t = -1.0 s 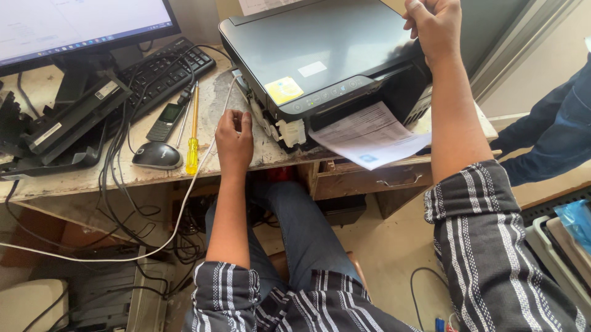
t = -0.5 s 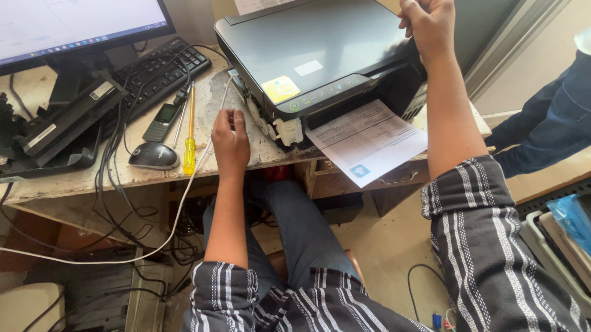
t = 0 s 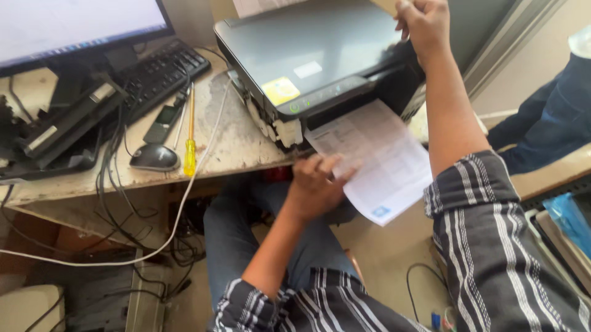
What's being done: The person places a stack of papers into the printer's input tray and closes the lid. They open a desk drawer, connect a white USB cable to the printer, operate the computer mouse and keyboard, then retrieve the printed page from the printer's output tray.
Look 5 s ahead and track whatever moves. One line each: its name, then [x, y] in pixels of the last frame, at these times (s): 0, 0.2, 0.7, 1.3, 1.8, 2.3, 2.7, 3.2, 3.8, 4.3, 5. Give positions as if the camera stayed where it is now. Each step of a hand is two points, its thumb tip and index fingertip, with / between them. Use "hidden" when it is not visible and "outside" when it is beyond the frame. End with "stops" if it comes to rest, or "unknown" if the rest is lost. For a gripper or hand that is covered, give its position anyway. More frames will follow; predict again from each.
printed sheet with dense text and blue logo: [371, 159] [367, 170] [355, 129] outside outside outside outside outside outside outside outside
left hand: [343, 185]/[355, 170] [364, 208]/[378, 204] [315, 103]/[313, 90] outside outside outside outside outside outside outside outside
right hand: [401, 2]/[398, 16] [397, 3]/[396, 19] [392, 11]/[393, 25] stops

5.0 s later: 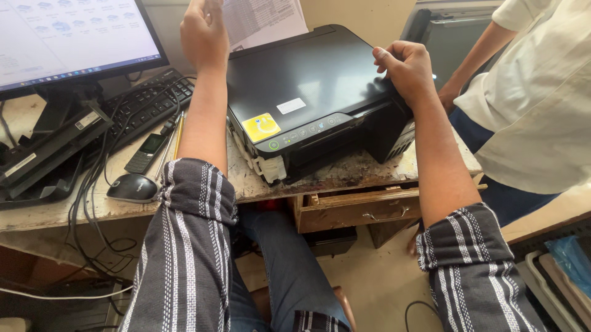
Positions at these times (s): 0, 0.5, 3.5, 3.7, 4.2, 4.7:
printed sheet with dense text and blue logo: [259, 17] [269, 23] [265, 31] stops
printed sheet with round PW watermark: [271, 26] [271, 26] [271, 26] [271, 26] [271, 26] [372, 208]
left hand: outside [233, 9]/[225, 16] unknown

